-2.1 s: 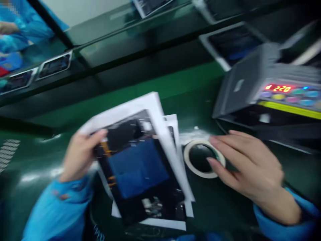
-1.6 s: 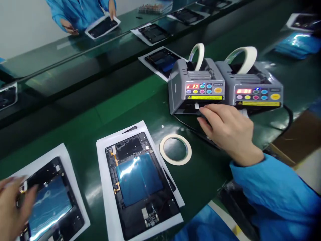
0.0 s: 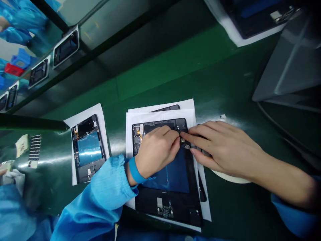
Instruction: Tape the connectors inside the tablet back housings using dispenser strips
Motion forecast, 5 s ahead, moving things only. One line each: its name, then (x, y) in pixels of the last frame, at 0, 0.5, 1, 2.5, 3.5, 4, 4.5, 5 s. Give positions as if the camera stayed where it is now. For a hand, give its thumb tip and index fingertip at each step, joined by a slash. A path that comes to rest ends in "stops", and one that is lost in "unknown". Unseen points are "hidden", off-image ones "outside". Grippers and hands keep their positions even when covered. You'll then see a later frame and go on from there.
black tablet back housing on white paper: (167, 175) (165, 174) (162, 168) (162, 169) stops
small white tape strip: (188, 147) (182, 152) (182, 148) (181, 133) (178, 132) hidden hidden hidden
right hand: (190, 146)/(182, 135) (187, 151)/(182, 138) (186, 147)/(181, 136) (185, 134)/(186, 132) (183, 133)/(185, 134) (180, 135)/(182, 137) stops

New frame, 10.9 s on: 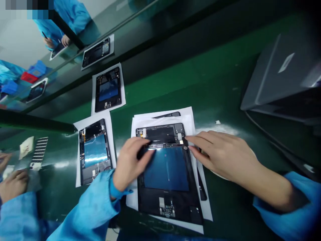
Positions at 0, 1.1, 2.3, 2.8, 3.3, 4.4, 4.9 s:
black tablet back housing on white paper: (167, 171) (86, 171) (90, 161) stops
black tablet back housing on white paper: (108, 89) (108, 89) (168, 136) (169, 156) (176, 166) (177, 180) (180, 179)
small white tape strip: (180, 137) (109, 139) (99, 137) stops
small white tape strip: hidden hidden hidden outside hidden (193, 150) (189, 135)
left hand: (151, 147)/(150, 142) (73, 156)/(71, 149) (140, 189)/(144, 177) (176, 217)/(183, 214) (185, 194)/(178, 189) (187, 139)/(185, 143) (187, 138)/(184, 143)
right hand: (192, 145)/(188, 139) (140, 128)/(139, 119) unknown

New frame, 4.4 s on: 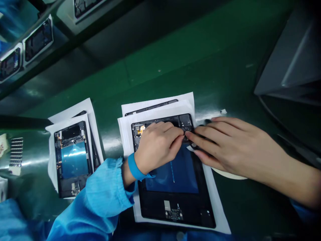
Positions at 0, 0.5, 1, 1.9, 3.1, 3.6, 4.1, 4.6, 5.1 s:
black tablet back housing on white paper: (171, 171) (169, 169) (167, 168) (162, 181) (170, 173) (165, 173) (171, 177) (143, 174) (144, 175)
small white tape strip: (191, 148) (188, 131) (188, 129) hidden (183, 128) (181, 126) (186, 133) hidden hidden
small white tape strip: hidden hidden hidden hidden hidden hidden (213, 143) (145, 129) (146, 130)
left hand: (183, 135)/(181, 139) (183, 134)/(180, 138) (183, 135)/(180, 139) (183, 139)/(178, 141) (175, 135)/(175, 139) (176, 131)/(177, 135) (148, 151)/(143, 139) stops
right hand: (195, 149)/(185, 137) (191, 133)/(191, 126) (191, 131)/(193, 128) (185, 142)/(186, 136) unknown

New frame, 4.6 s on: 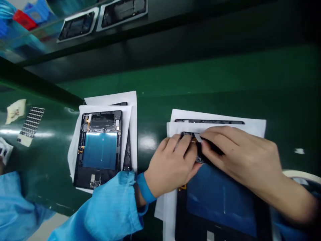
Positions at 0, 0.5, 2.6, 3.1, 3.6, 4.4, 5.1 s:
black tablet back housing on white paper: (221, 194) (221, 196) hidden (98, 152) stops
small white tape strip: (198, 137) (195, 138) hidden hidden (86, 116) stops
small white tape strip: hidden hidden hidden hidden outside (248, 154) (256, 132)

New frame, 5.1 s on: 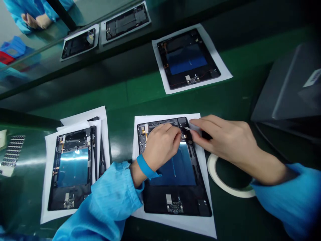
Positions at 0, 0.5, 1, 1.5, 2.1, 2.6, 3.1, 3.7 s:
left hand: (180, 133)/(179, 136) (181, 133)/(179, 138) (180, 133)/(179, 138) (180, 134)/(179, 137) (181, 134)/(179, 138) (182, 134)/(180, 138) (180, 132)/(180, 136) (135, 173)/(134, 158)
right hand: (194, 130)/(192, 124) (190, 130)/(188, 127) (190, 129)/(189, 130) (190, 130)/(189, 129) (187, 130)/(189, 131) (188, 137)/(187, 135) (194, 140)/(188, 137) (196, 139)/(186, 134)

